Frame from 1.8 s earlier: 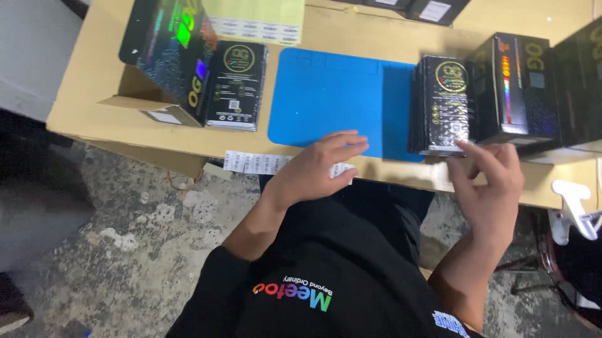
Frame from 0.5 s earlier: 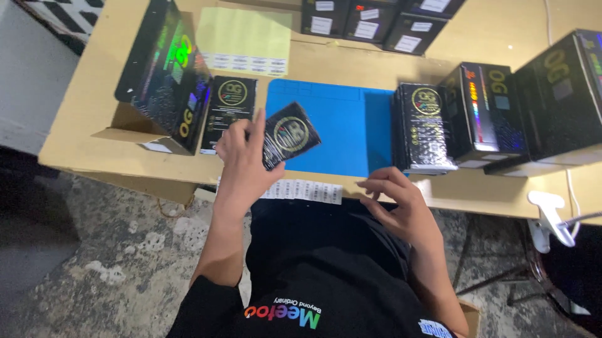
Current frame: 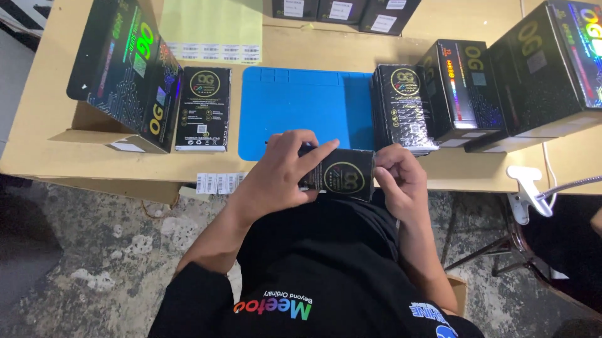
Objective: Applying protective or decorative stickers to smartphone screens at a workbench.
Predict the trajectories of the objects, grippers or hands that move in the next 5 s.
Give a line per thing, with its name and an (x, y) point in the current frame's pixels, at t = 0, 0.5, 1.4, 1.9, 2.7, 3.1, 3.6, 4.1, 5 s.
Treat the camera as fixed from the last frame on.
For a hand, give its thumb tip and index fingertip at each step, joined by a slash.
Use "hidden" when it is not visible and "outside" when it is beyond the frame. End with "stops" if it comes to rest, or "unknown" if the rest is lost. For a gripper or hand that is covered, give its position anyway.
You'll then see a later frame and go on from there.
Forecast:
black OG bubble sleeve: (325, 172) (322, 169) (306, 131) stops
smartphone screen with orange flex cable: hidden hidden (423, 143) (398, 187) (351, 105) (350, 112) (354, 115) (357, 111) (330, 92)
left hand: (314, 191)/(336, 146) (311, 189)/(334, 141) (304, 163)/(320, 116) (349, 189)/(381, 166) (342, 182)/(331, 104) (344, 182)/(335, 109) (348, 191)/(338, 114) (345, 185)/(342, 110) (322, 149)/(309, 85)
right hand: (379, 166)/(375, 164) (374, 164)/(364, 166) (438, 161)/(426, 170) (432, 173)/(426, 187) (379, 231)/(344, 189) (380, 225)/(347, 190) (381, 226)/(346, 191) (375, 226)/(346, 187) (357, 246)/(332, 231)

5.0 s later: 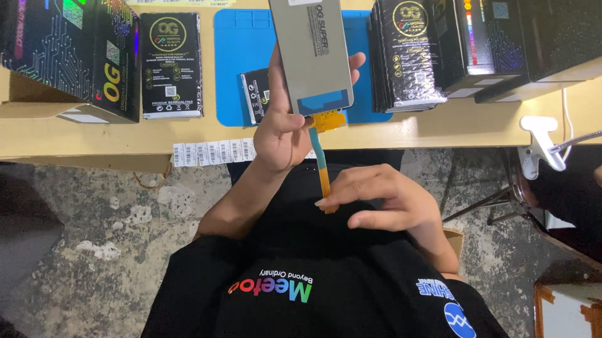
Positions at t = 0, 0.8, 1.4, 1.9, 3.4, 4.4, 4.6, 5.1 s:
smartphone screen with orange flex cable: (312, 39) (353, 68) (363, 85) (369, 85) (353, 80) (356, 83) (358, 84) (363, 92)
left hand: (306, 113)/(289, 32) (336, 141)/(335, 73) (354, 154)/(344, 81) (354, 149)/(350, 80) (343, 145)/(328, 90) (345, 141)/(331, 82) (351, 147)/(337, 89) (357, 153)/(348, 90)
right hand: (349, 222)/(321, 207) (356, 187)/(356, 179) (355, 185)/(357, 177) (362, 187)/(359, 180) (352, 151)/(404, 99) (358, 153)/(394, 114) (362, 151)/(391, 119) (383, 156)/(399, 101)

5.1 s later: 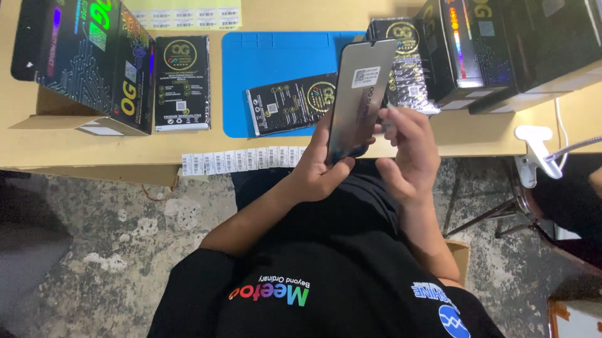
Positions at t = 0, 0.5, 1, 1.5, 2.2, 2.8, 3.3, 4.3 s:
smartphone screen with orange flex cable: (359, 101) (366, 107) (371, 105) (367, 103) (344, 86) (347, 89) (346, 100) (365, 141)
left hand: (355, 158)/(345, 99) (358, 159)/(354, 102) (350, 152)/(350, 102) (348, 157)/(344, 104) (338, 137)/(330, 93) (348, 140)/(334, 90) (354, 157)/(337, 87) (351, 189)/(353, 109)
right hand: (380, 161)/(393, 109) (389, 146)/(405, 110) (373, 159)/(373, 150) (353, 147)/(356, 142) (327, 153)/(381, 94) (352, 150)/(375, 125) (367, 172)/(360, 163) (381, 141)/(372, 133)

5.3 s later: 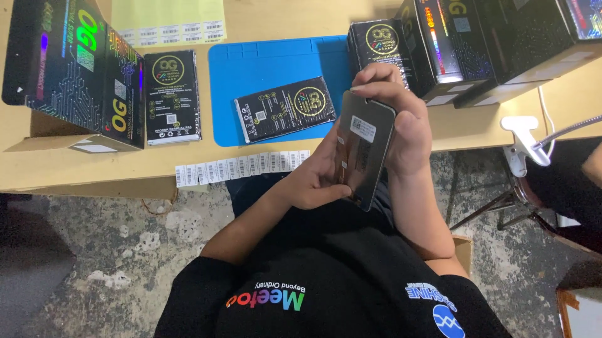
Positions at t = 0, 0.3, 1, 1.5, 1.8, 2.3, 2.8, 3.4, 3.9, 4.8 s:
smartphone screen with orange flex cable: (363, 148) (363, 132) (344, 112) (360, 112) (367, 111) (361, 110) (349, 120) (332, 137) (324, 147) (332, 160)
left hand: (352, 188)/(345, 115) (354, 179)/(335, 105) (342, 156)/(315, 94) (360, 179)/(335, 106) (361, 170)/(372, 144) (360, 170)/(376, 171) (355, 187)/(361, 189) (340, 168)/(344, 167) (318, 155)/(322, 152) (313, 149)/(318, 136)
right hand: (402, 115)/(358, 97) (402, 86)/(387, 71) (348, 137)/(374, 81) (354, 132)/(384, 81) (368, 127)/(368, 79) (365, 128)/(354, 82) (351, 136)/(341, 89) (337, 152)/(330, 100) (331, 163)/(326, 106) (332, 180)/(319, 113)

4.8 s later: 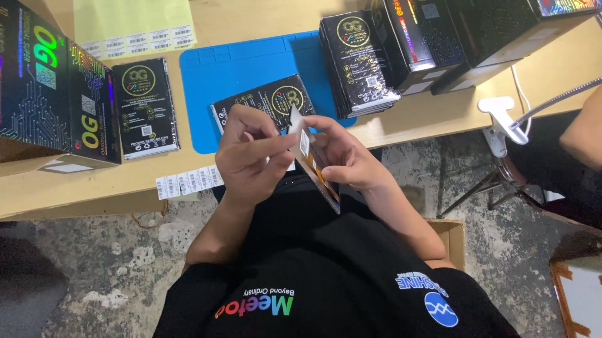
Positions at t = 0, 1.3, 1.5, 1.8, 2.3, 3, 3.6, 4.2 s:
smartphone screen with orange flex cable: (313, 160) (343, 110) (347, 106) (350, 107) (339, 111) (317, 117) (331, 125) (329, 115)
clear protective film with gold logo: hidden hidden hidden hidden hidden (317, 117) (331, 125) (326, 119)
left hand: (291, 151)/(296, 137) (334, 164)/(359, 173) (331, 161)/(343, 165) (327, 161)/(335, 162) (294, 139)/(304, 132) (280, 144)/(286, 129) (307, 172)/(311, 158) (310, 169)/(310, 153)
right hand: (316, 179)/(297, 113) (342, 127)/(343, 77) (342, 127)/(349, 87) (342, 123)/(346, 95) (374, 121)/(350, 76) (380, 106)/(378, 93) (380, 99)/(382, 93) (346, 109)/(349, 108)

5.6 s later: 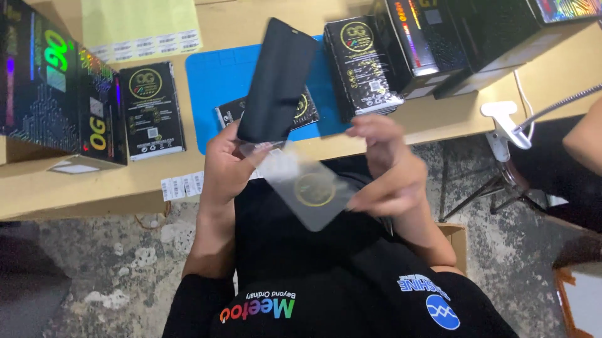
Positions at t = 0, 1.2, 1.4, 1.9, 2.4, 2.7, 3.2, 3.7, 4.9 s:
smartphone screen with orange flex cable: (278, 83) (304, 101) (303, 100) (307, 96) (308, 98) (310, 100) (304, 102) stops
clear protective film with gold logo: (299, 182) (321, 155) (319, 153) (324, 151) (324, 151) (323, 154) (317, 157) stops
left hand: (270, 144)/(264, 124) (259, 150)/(244, 94) (259, 147)/(243, 92) (260, 147)/(246, 94) (262, 146)/(249, 93) (262, 147)/(251, 96) (255, 144)/(243, 97) (253, 142)/(240, 95) (251, 146)/(237, 97)
right hand: (361, 213)/(355, 203) (382, 151)/(382, 145) (381, 148)/(381, 143) (386, 146)/(386, 141) (388, 146)/(387, 142) (386, 152)/(386, 147) (380, 158)/(379, 153) stops

